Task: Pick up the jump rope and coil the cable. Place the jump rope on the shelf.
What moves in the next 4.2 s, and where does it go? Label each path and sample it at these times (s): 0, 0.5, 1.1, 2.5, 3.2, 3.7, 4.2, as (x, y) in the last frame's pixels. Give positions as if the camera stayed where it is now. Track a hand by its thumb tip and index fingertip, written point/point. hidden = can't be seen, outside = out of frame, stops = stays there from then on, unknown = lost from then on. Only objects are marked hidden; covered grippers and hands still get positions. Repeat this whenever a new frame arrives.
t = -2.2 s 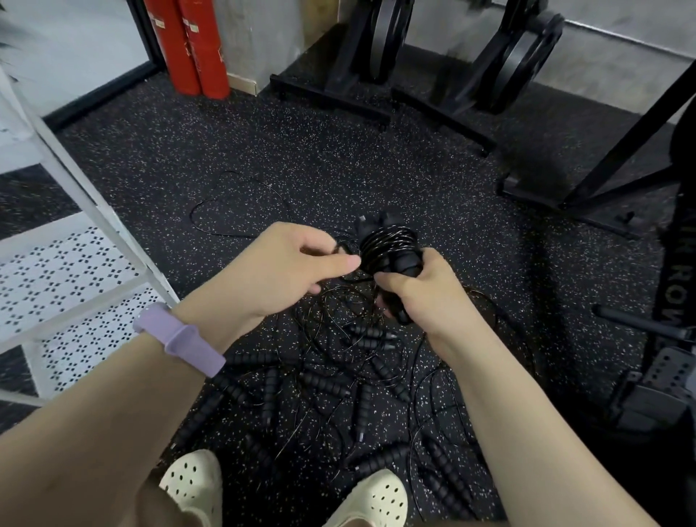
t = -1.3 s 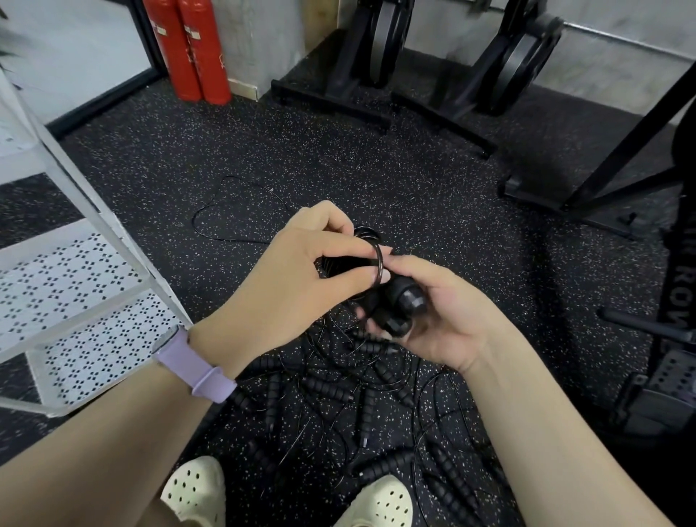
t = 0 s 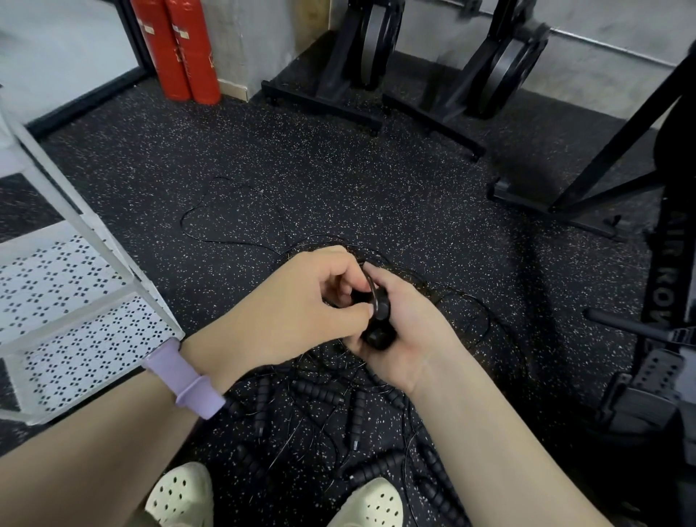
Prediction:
black jump rope with foam handles: (375, 311) (380, 313) (361, 296) (58, 221) outside outside outside
left hand: (374, 316)/(371, 304) (387, 315)/(376, 306) (361, 259)/(344, 285) (50, 209)/(71, 213) outside outside outside
right hand: (356, 268)/(340, 282) (372, 255)/(374, 263) (355, 263)/(366, 261) (68, 206)/(79, 148) outside outside outside

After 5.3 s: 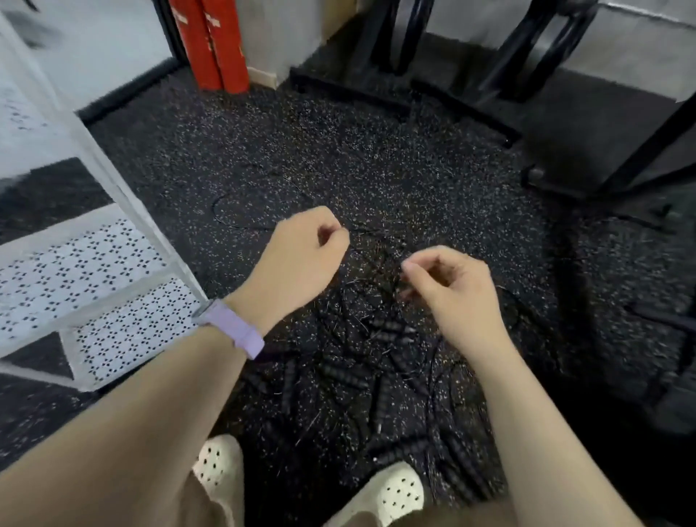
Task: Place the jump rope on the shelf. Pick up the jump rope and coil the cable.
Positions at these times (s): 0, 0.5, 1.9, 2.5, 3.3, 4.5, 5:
black jump rope with foam handles: (344, 375) (344, 375) (344, 375) (346, 382) (347, 312) (464, 299) (396, 325)
left hand: (341, 229)/(344, 244) (331, 252)/(334, 252) (312, 364)/(314, 352) (330, 378)/(333, 366) (332, 317)/(341, 298) (334, 247)/(324, 264) (332, 183)/(357, 199)
right hand: (407, 267)/(403, 273) (376, 266)/(378, 268) (409, 302)/(391, 284) (388, 306)/(370, 293) (364, 306)/(360, 284) (466, 195)/(463, 231) (322, 276)/(318, 278)

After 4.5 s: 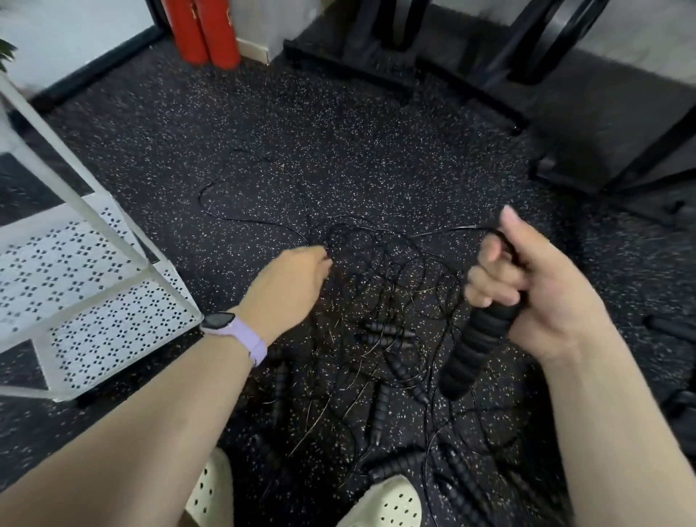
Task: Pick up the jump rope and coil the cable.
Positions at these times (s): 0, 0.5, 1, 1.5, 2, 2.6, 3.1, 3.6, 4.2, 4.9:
black jump rope with foam handles: (482, 335) (399, 382) (415, 321) (361, 375) (394, 297) (382, 364) (427, 300) (468, 361) (426, 335) (449, 356)
left hand: (329, 259)/(317, 279) (326, 195)/(356, 214) (338, 258)/(315, 313) (315, 200)/(336, 202) (352, 298)/(362, 309) (307, 180)/(331, 200) (360, 285)/(376, 291) (360, 232)/(369, 259) (392, 297)/(408, 274) (368, 202)/(382, 224)
right hand: (495, 215)/(488, 259) (313, 306)/(308, 306) (428, 194)/(400, 226) (313, 308)/(296, 322) (435, 183)/(422, 173) (316, 288)/(306, 303) (502, 168)/(496, 160) (417, 244)/(398, 244) (436, 212)/(413, 219) (384, 274)/(368, 258)

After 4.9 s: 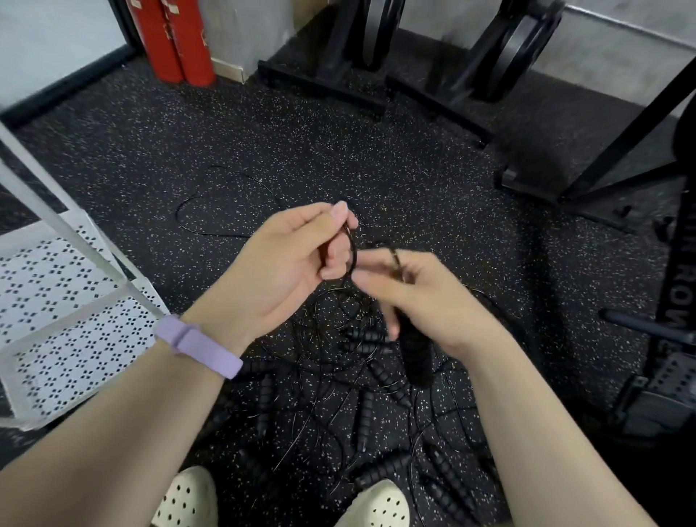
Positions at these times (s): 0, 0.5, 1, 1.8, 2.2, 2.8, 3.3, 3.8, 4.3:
black jump rope with foam handles: (414, 342) (417, 334) (465, 339) (460, 347) (397, 293) (428, 304) (463, 319) (390, 312) (415, 308)
left hand: (341, 212)/(355, 231) (324, 296)/(351, 244) (385, 326)/(383, 337) (365, 212)/(378, 228) (369, 194)/(386, 218) (349, 252)/(360, 265) (352, 241)/(346, 263) (371, 191)/(393, 195) (343, 313)/(341, 300)
right hand: (358, 277)/(344, 263) (439, 209)/(424, 199) (509, 200)/(498, 205) (422, 278)/(401, 240) (370, 261)/(370, 247) (443, 191)/(404, 219) (461, 202)/(440, 205) (348, 281)/(362, 308) (432, 194)/(414, 214)

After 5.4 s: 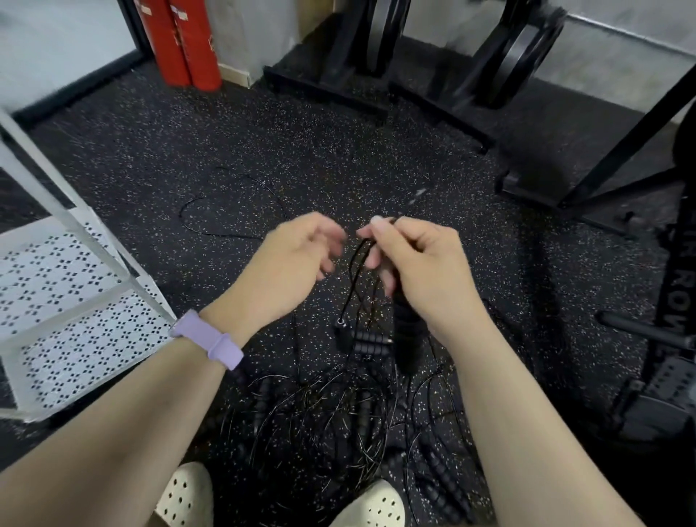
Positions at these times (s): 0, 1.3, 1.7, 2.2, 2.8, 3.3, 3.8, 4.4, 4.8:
black jump rope with foam handles: (407, 321) (448, 317) (376, 336) (360, 340) (350, 328) (331, 289) (333, 289) (339, 280) (335, 277)
left hand: (319, 240)/(349, 240) (368, 323)/(359, 348) (408, 282)/(396, 285) (421, 289)/(389, 271) (398, 279)/(385, 262) (347, 206)/(338, 228) (348, 210)/(328, 215) (334, 181)/(331, 207) (273, 175)/(331, 204)
right hand: (378, 221)/(364, 245) (510, 183)/(497, 185) (421, 238)/(395, 243) (391, 249)/(378, 223) (381, 243)/(388, 205) (317, 288)/(309, 302) (322, 297)/(304, 304) (318, 297)/(288, 296) (319, 309)/(276, 304)

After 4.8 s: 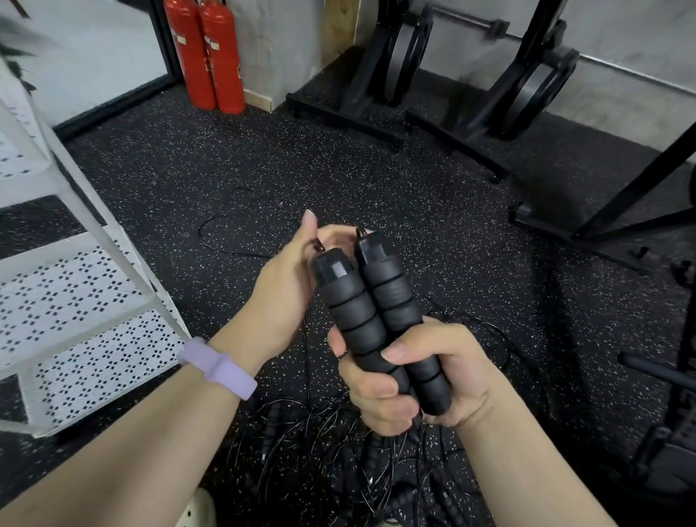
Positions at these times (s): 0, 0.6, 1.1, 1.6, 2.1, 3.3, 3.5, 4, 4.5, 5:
black jump rope with foam handles: (378, 321) (399, 299) (415, 288) (469, 275) (524, 273) (601, 312) (551, 311) (482, 285) (438, 290) (432, 307)
left hand: (317, 214)/(371, 244) (357, 264)/(358, 286) (379, 252)/(388, 294) (361, 258)/(341, 308) (356, 247)/(323, 280) (262, 197)/(262, 232) (257, 174)/(271, 209) (279, 236)/(280, 220) (398, 277)/(399, 307) (383, 302)/(352, 306)
right hand: (370, 357)/(324, 348) (378, 310)/(361, 288) (394, 290)/(366, 269) (436, 275)/(427, 244) (486, 270)/(493, 262) (572, 284)/(574, 283) (528, 280)/(517, 277) (450, 288)/(440, 265) (411, 299)/(389, 276) (416, 327)/(414, 324)

